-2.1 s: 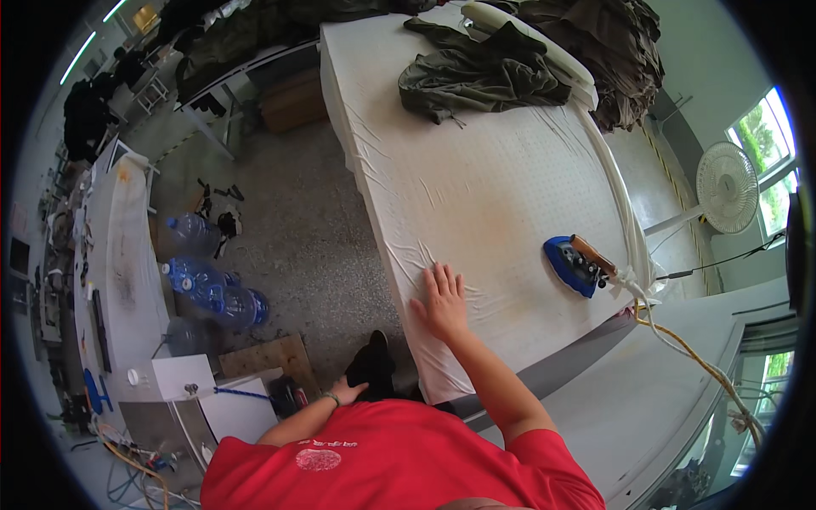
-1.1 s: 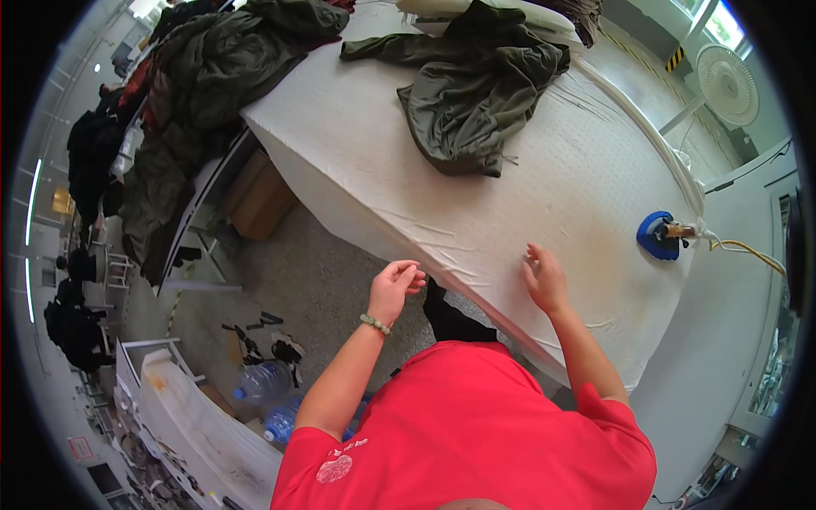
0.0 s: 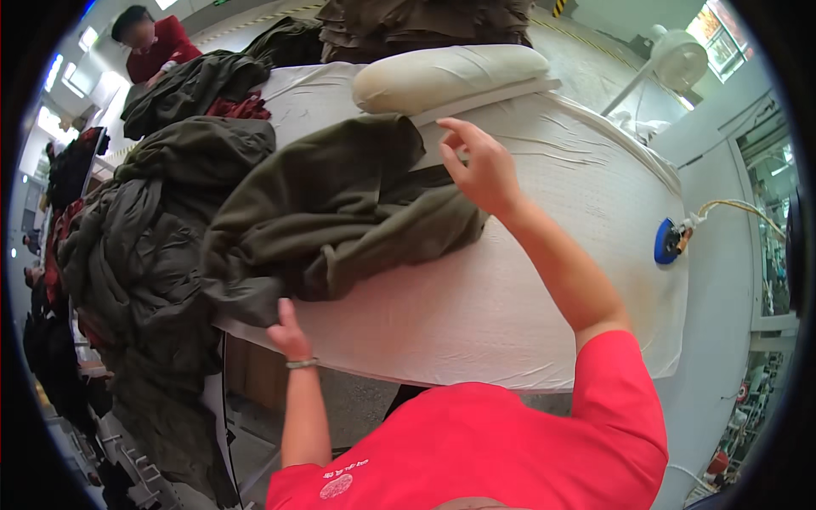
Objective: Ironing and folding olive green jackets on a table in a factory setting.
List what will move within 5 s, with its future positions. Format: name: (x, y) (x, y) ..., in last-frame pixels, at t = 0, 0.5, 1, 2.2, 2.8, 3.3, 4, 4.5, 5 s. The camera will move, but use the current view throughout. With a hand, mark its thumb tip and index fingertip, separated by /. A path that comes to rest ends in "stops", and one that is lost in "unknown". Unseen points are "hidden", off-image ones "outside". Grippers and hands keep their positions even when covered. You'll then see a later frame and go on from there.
olive green jacket: (334, 210) (343, 229) (353, 218) (589, 285) (584, 302) (623, 287) (499, 234) (501, 234) (519, 242)
white padded sleeve board: (446, 79) (462, 87) (570, 156) (599, 119) stops
left hand: (274, 306)/(270, 301) (316, 312)/(302, 309) (293, 290)/(287, 290) (586, 329)/(555, 303) (626, 328)/(629, 310) (534, 327)/(517, 309) (511, 14)/outside (552, 235)/(523, 218) (552, 255)/(520, 241)
right hand: (443, 151)/(440, 126) (382, 121)/(373, 92) (554, 252)/(550, 220) (682, 281)/(683, 265) (581, 350)/(604, 316) (741, 317)/(751, 304) (679, 252)/(658, 239) (596, 229)/(591, 227) (646, 225)/(629, 215)

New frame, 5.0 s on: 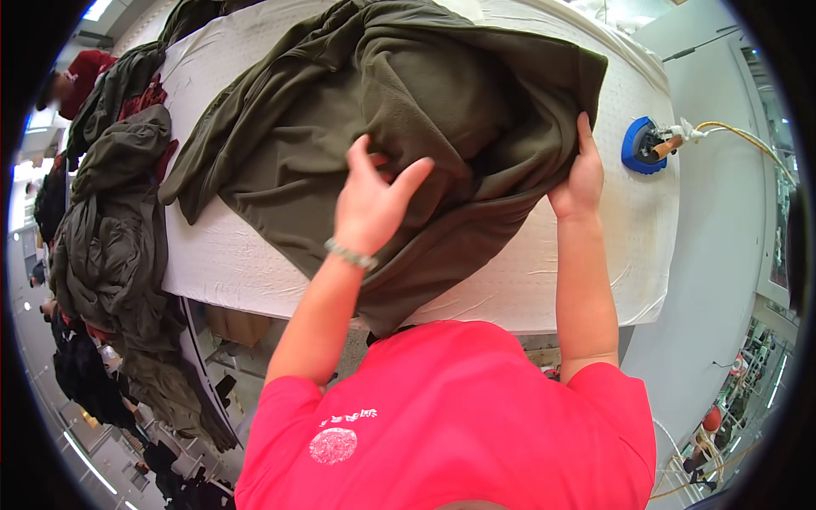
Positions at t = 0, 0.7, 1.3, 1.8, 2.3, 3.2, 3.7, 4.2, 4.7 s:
olive green jacket: (395, 147) (371, 181) (377, 143) (370, 128) (388, 137) (393, 108) (389, 117) (355, 123) (326, 153)
blue steam iron: (649, 145) (649, 145) (649, 145) (649, 145) (649, 145) (643, 144) (598, 170) (579, 196) (392, 115)
left hand: (403, 164)/(364, 150) (355, 195)/(340, 153) (414, 18)/outside (429, 174)/(405, 131) (423, 78)/(422, 47) (440, 141)/(438, 98) (461, 139)/(473, 101) (416, 142)/(375, 93) (308, 183)/(294, 151)
right hand: (585, 116)/(559, 101) (522, 144)/(524, 136) (488, 34)/(502, 43) (482, 182)/(477, 161) (437, 90)/(451, 53) (632, 169)/(644, 134) (609, 166)/(617, 156) (584, 201)/(593, 193) (417, 98)/(428, 80)

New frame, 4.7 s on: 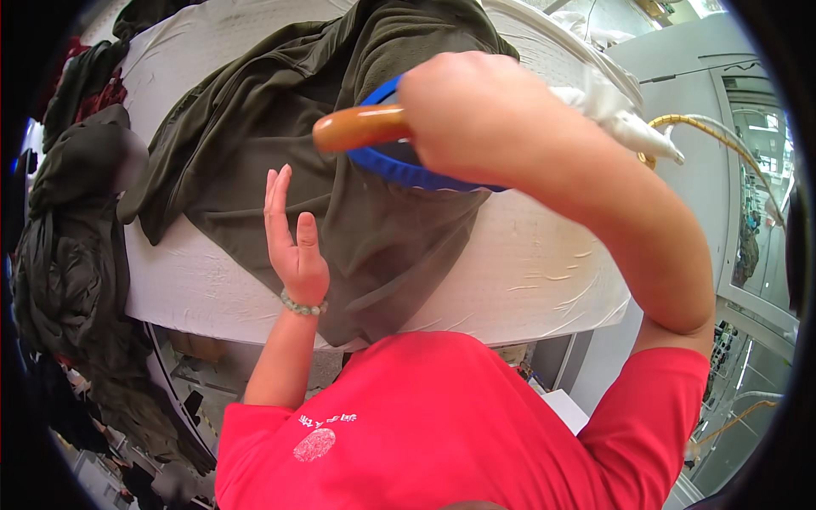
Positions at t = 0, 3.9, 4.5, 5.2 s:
blue steam iron: (395, 138) (556, 231) stops
blue-framed eyeglasses: hidden outside (302, 304) (348, 309)
left hand: (306, 213)/(286, 173) outside (252, 339)/(252, 332) (281, 337)/(284, 328)

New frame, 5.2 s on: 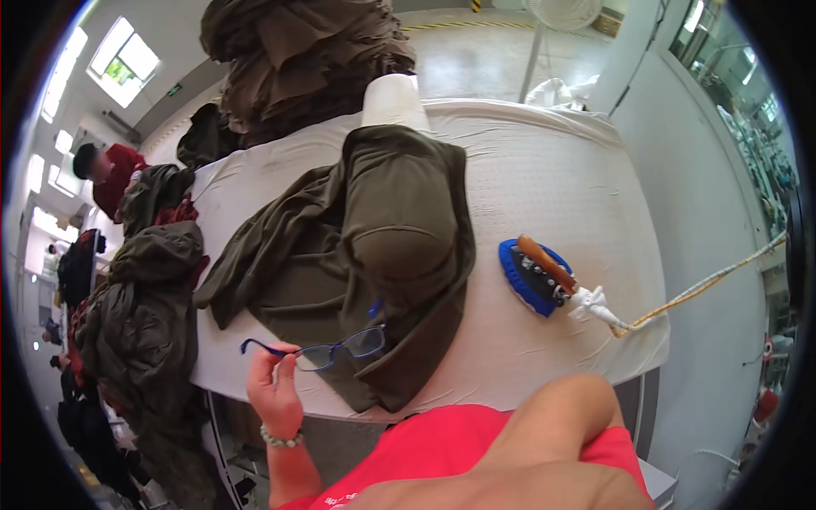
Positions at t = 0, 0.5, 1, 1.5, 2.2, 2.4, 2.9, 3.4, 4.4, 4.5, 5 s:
olive green jacket: (357, 261) (357, 261) (357, 261) (357, 261) (357, 261) (357, 261) (357, 261) (357, 261) (365, 257) (360, 255) (312, 276)
blue-framed eyeglasses: (337, 348) (358, 359) (337, 364) (361, 367) outside (635, 497) hidden hidden hidden hidden hidden
left hand: (285, 358)/(289, 354) (308, 357)/(311, 356) (294, 357)/(296, 352) (300, 367)/(299, 362) outside outside (551, 448)/(566, 405) (448, 428)/(459, 394) (284, 189)/(278, 190) (248, 181)/(244, 184) (107, 260)/(108, 249)

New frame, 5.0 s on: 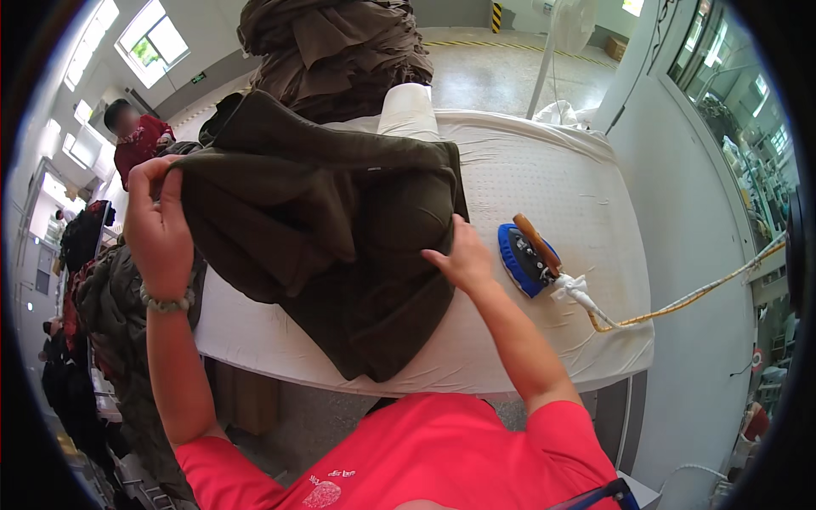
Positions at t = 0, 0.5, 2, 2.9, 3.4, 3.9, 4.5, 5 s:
olive green jacket: (331, 229) (326, 280) (414, 389) (421, 260) (422, 238) (428, 221) (421, 227) (397, 210)
blue steam iron: (528, 255) (528, 255) (528, 255) hidden hidden hidden (532, 258) (556, 267)
left hand: (176, 168)/(176, 162) (79, 274)/(75, 251) unknown
right hand: (438, 250)/(470, 215) (496, 289)/(500, 286) (517, 245)/(510, 229) (473, 286)/(480, 271) (433, 154)/(450, 147) (501, 235)/(519, 211) (537, 254)/(548, 245) (561, 267)/(570, 267)

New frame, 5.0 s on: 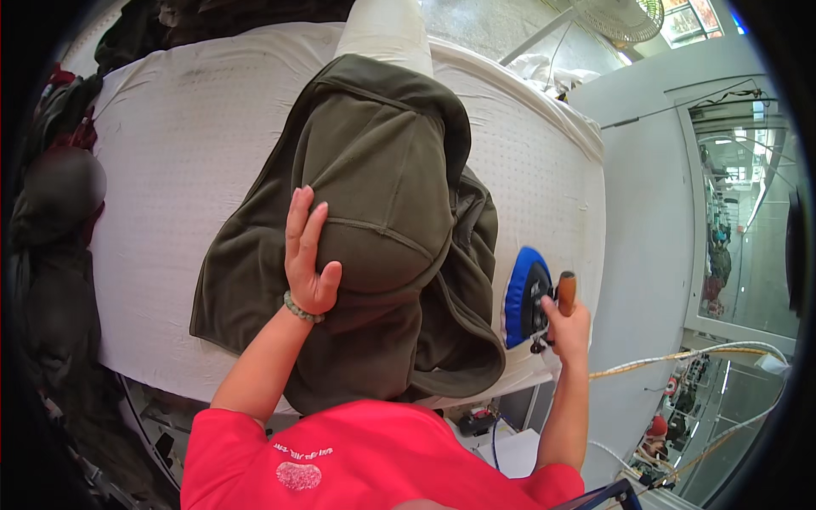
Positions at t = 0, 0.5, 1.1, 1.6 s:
olive green jacket: (363, 242) (346, 279) (346, 279) (386, 233)
blue steam iron: (535, 300) (330, 219) (533, 292) (553, 288)
left hand: (343, 259)/(327, 204) (244, 281)/(242, 249) (316, 171)/(290, 126) (347, 147)/(313, 108)
right hand: (541, 302)/(548, 300) (356, 231)/(365, 201) (538, 283)/(549, 285) (419, 209)/(458, 168)

